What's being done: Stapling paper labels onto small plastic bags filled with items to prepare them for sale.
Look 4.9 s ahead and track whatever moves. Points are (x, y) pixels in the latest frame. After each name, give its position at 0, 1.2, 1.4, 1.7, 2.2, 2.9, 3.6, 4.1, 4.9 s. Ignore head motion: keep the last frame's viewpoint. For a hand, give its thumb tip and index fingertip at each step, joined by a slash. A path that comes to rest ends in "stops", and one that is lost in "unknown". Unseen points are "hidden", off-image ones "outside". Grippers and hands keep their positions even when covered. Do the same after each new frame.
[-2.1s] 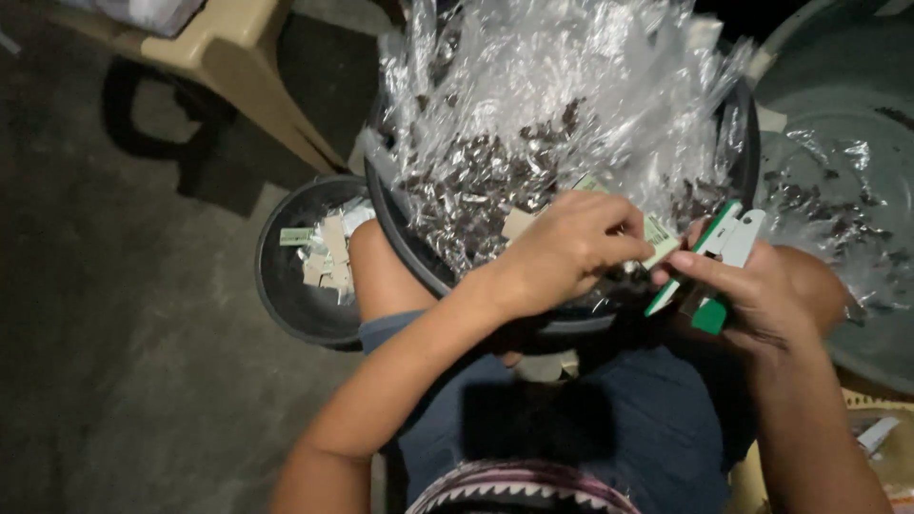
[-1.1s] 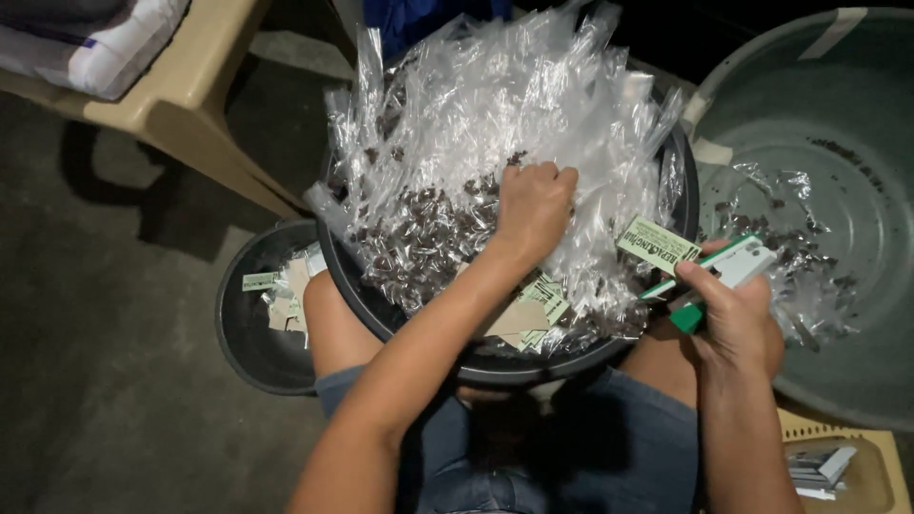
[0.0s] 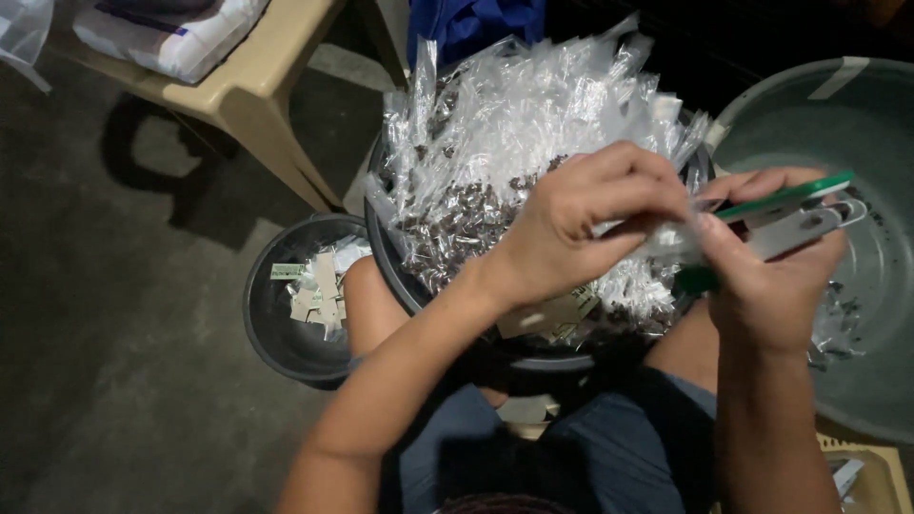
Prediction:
green and white stapler: (774, 226) (724, 209) (777, 214) (810, 247) (795, 247) (760, 223) (738, 189) (745, 188) (723, 171)
green printed paper label: (671, 221) (638, 236) (658, 213) (722, 234) (698, 222) (661, 204) (636, 178) (642, 174) (631, 163)
small clear bag of dark pieces: (660, 250) (631, 277) (630, 262) (658, 260) (655, 254) (638, 250) (627, 232) (630, 228) (625, 220)
small clear bag of dark pieces: hidden hidden hidden hidden (610, 114) (565, 140) (578, 125) (590, 90) (612, 114)
left hand: (662, 221)/(686, 207) (644, 253)/(636, 237) (648, 228)/(641, 217) (670, 110)/(670, 111) (622, 115)/(607, 117) (560, 95)/(570, 101) (587, 71)/(587, 72) (585, 43)/(591, 38) (602, 87)/(607, 51)
right hand: (701, 210)/(751, 193) (725, 175)/(706, 197) (721, 203)/(740, 201) (737, 238)/(775, 223) (734, 237)/(764, 232) (696, 217)/(723, 207) (670, 186)/(700, 176) (676, 184)/(706, 171) (664, 169)/(695, 161)

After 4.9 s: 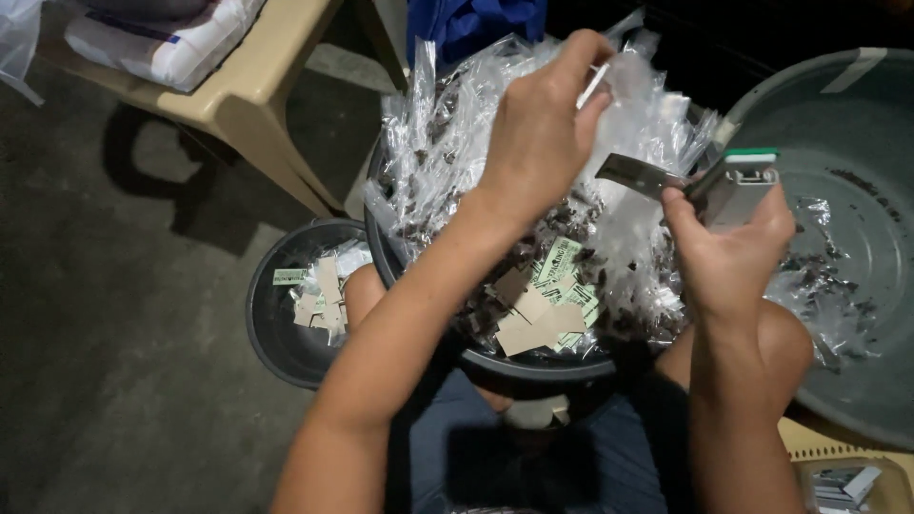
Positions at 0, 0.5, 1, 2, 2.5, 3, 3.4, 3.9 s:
green and white stapler: (735, 186) (763, 170) (772, 204) (716, 214) (761, 237) (798, 265) (769, 218) (797, 217)
green printed paper label: (637, 176) (633, 160) (652, 203) (618, 245) (671, 238) (692, 245) (659, 194) (641, 177)
small clear bag of dark pieces: (631, 236) (626, 236) (619, 267) (606, 290) (621, 269) (636, 270) (624, 244) (620, 252)
small clear bag of dark pieces: (617, 128) (603, 194) (619, 260) (606, 290) (621, 269) (636, 270) (624, 244) (620, 252)
small clear bag of dark pieces: hidden hidden hidden hidden hidden (579, 118) (658, 127) (649, 186)
left hand: (606, 99)/(611, 63) (645, 197)/(623, 109) (633, 223)/(631, 171) (597, 260)/(602, 244) (614, 189)/(620, 165) (587, 95)/(579, 99) (644, 70)/(668, 48) (679, 213)/(658, 89)
right hand: (673, 183)/(706, 175) (680, 173)/(713, 160) (678, 206)/(711, 190) (699, 185)/(713, 191) (695, 244)/(725, 229) (733, 258)/(766, 244) (691, 212)/(731, 196) (696, 193)/(753, 178)

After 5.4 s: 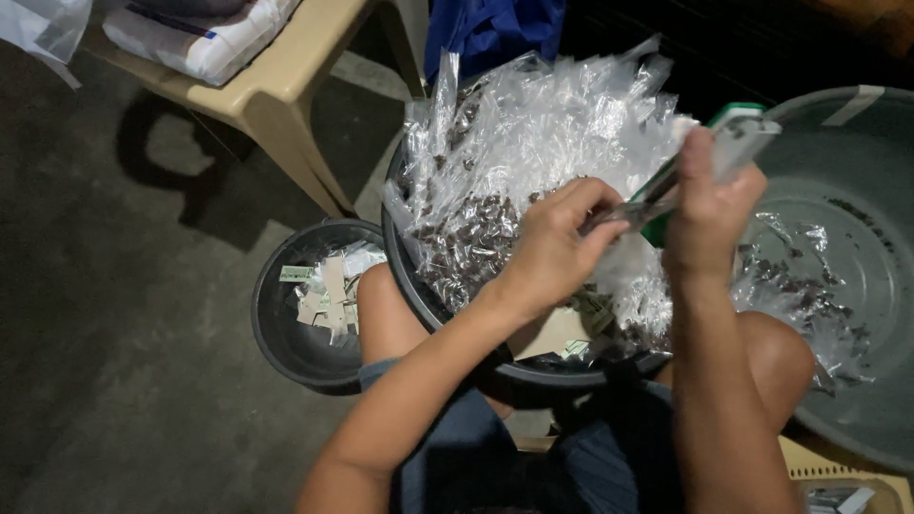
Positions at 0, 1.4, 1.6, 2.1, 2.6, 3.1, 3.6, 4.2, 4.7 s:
green and white stapler: (703, 168) (684, 241) (688, 237) (695, 250) (759, 214) outside (740, 308) (819, 350) (696, 286)
green printed paper label: (617, 217) (622, 211) (612, 217) (626, 238) (653, 229) hidden hidden hidden hidden
green printed paper label: hidden hidden hidden hidden hidden (607, 293) (607, 293) (552, 311) (619, 282)
small clear bag of dark pieces: (623, 271) (611, 248) (608, 242) (671, 173) (649, 269) hidden hidden hidden hidden
left hand: (617, 225)/(617, 219) (571, 246)/(587, 237) (574, 230)/(587, 211) (623, 255)/(633, 136) (639, 278)/(655, 226) (556, 345)/(575, 317) (522, 313)/(527, 295) (509, 309)/(532, 286) (585, 286)/(582, 296)
right hand: (701, 134)/(705, 162) (632, 234)/(665, 229) (626, 238)/(659, 236) (657, 243)/(662, 235) (691, 240)/(711, 211) (886, 231)/(911, 205) (749, 327)/(755, 313) (826, 313)/(820, 318) (653, 297)/(667, 272)

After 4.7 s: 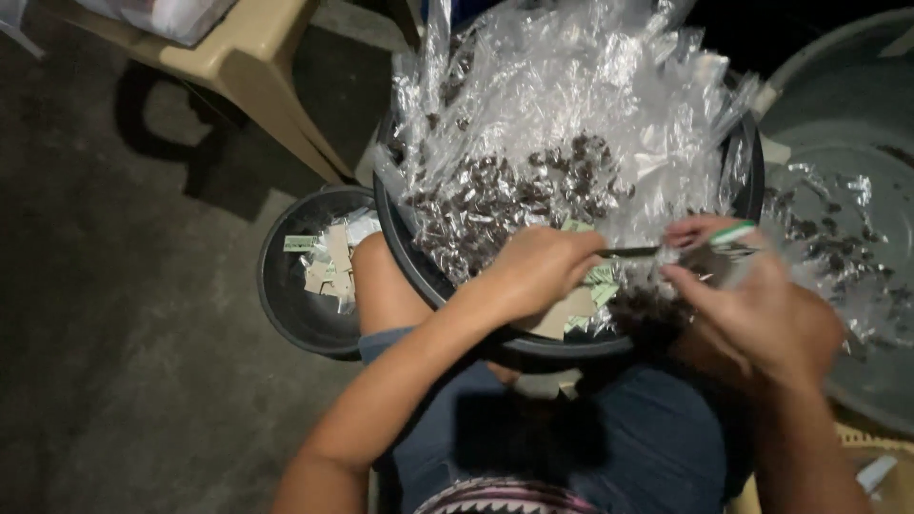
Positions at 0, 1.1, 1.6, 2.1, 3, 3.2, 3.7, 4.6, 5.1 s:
green and white stapler: (718, 253) (755, 196) (721, 149) (739, 162) (791, 167) (822, 172) (672, 179) (737, 192) (656, 168)
green printed paper label: (628, 253) (688, 160) (638, 136) (638, 151) (626, 187) (598, 202) (580, 232) (634, 183) (573, 163)
small clear bag of dark pieces: hidden (565, 99) (590, 159) (616, 214) (604, 258) (593, 265) (576, 297) (599, 236) (568, 207)
small clear bag of dark pieces: hidden hidden hidden hidden hidden hidden hidden (489, 115) (553, 143)
left hand: (594, 255)/(590, 265) (553, 89)/(562, 88) (559, 118)/(582, 111) (609, 176)/(609, 174) (605, 196)/(614, 178) (604, 207)/(601, 191) (605, 238)/(599, 229) (490, 74)/(487, 104) (542, 137)/(525, 120)
right hand: (670, 265)/(686, 237) (707, 182)/(741, 177) (667, 152)/(696, 142) (670, 176)/(706, 157) (773, 154)/(781, 116) (833, 123)/(832, 123) (676, 129)/(662, 160) (678, 193)/(702, 180) (605, 163)/(636, 150)

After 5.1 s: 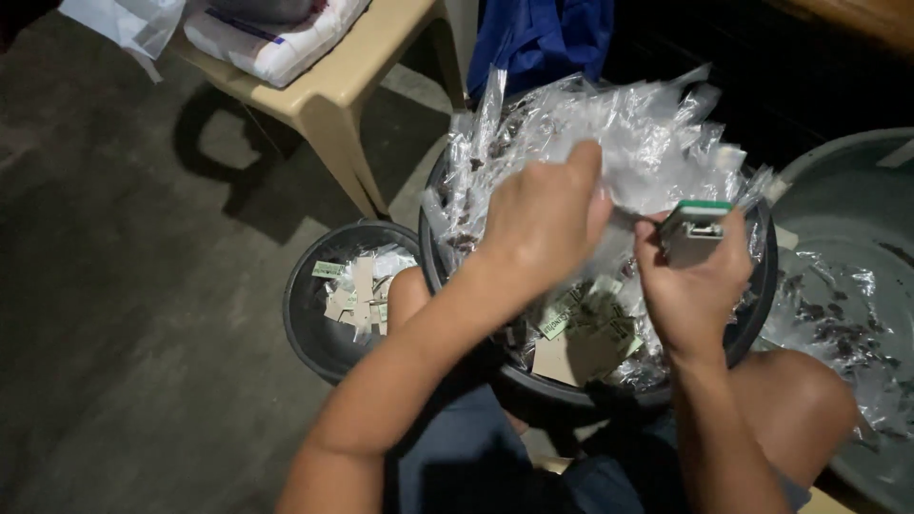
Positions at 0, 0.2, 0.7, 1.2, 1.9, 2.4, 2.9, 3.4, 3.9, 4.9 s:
green and white stapler: (694, 231) (737, 231) (788, 253) (801, 248) (728, 254) (811, 288) (778, 265) (773, 242) (793, 262) (718, 211)
green printed paper label: (631, 217) (630, 204) (673, 238) (650, 243) (644, 236) (723, 248) (681, 236) (636, 212) (669, 234) (627, 258)
small clear bag of dark pieces: (611, 257) (604, 246) (601, 323) (628, 292) (618, 283) (658, 282) (640, 273) (626, 274) (629, 322) (625, 312)
small clear bag of dark pieces: (607, 200) (596, 233) (601, 323) (628, 292) (618, 283) (658, 282) (640, 273) hidden hidden hidden
small clear bag of dark pieces: hidden hidden hidden hidden hidden (582, 187) (600, 173) (646, 203) (630, 314) (625, 312)
left hand: (598, 194)/(584, 179) (629, 253)/(585, 200) (658, 293)/(669, 246) (624, 252)/(629, 243) (625, 239)/(634, 219) (574, 164)/(578, 163) (613, 144)/(614, 152) (670, 246)/(648, 159) (667, 296)/(698, 251) (641, 265)/(643, 256)
right hand: (647, 223)/(677, 214) (672, 213)/(700, 210) (699, 244)/(746, 227) (783, 202)/(791, 200) (676, 250)/(694, 238) (749, 273)/(786, 270) (714, 256)/(734, 245) (691, 235)/(731, 218) (713, 255)/(756, 237) (728, 164)/(719, 210)

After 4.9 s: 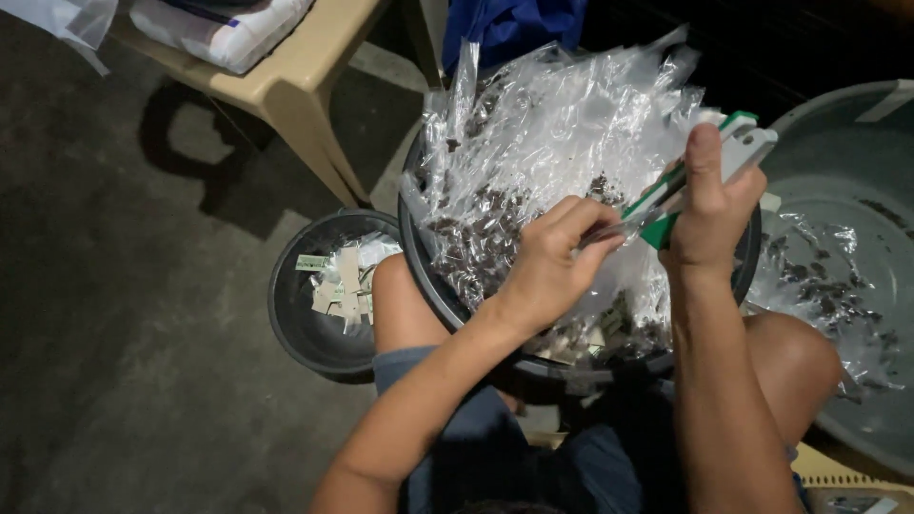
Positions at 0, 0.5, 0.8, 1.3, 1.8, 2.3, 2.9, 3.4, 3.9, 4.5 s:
green and white stapler: (697, 178) (709, 180) (698, 182) (698, 183) (686, 186) (681, 195) (772, 188) (658, 183) (686, 238) (667, 229)
green printed paper label: (607, 233) (619, 219) (622, 227) (615, 218) (623, 230) (621, 236) (600, 223) (614, 232) (625, 213) (601, 213)
small clear bag of dark pieces: (607, 288) (609, 280) (608, 280) (601, 273) (612, 284) (599, 292) (578, 274) (598, 292) (588, 268) (577, 247)
left hand: (621, 239)/(622, 229) (609, 235)/(608, 224) (611, 242)/(613, 229) (599, 233)/(599, 226) (616, 249)/(609, 240) (610, 254)/(599, 243) (569, 234)/(565, 229) (611, 251)/(601, 242) (593, 219)/(574, 205) (563, 240)/(561, 224)
right hand: (705, 128)/(698, 177) (709, 139)/(700, 176) (706, 137)/(704, 181) (711, 141)/(699, 174) (685, 140)/(685, 184) (691, 148)/(669, 187) (806, 143)/(782, 162) (660, 143)/(647, 178) (626, 234)/(657, 224) (625, 233)/(654, 222)

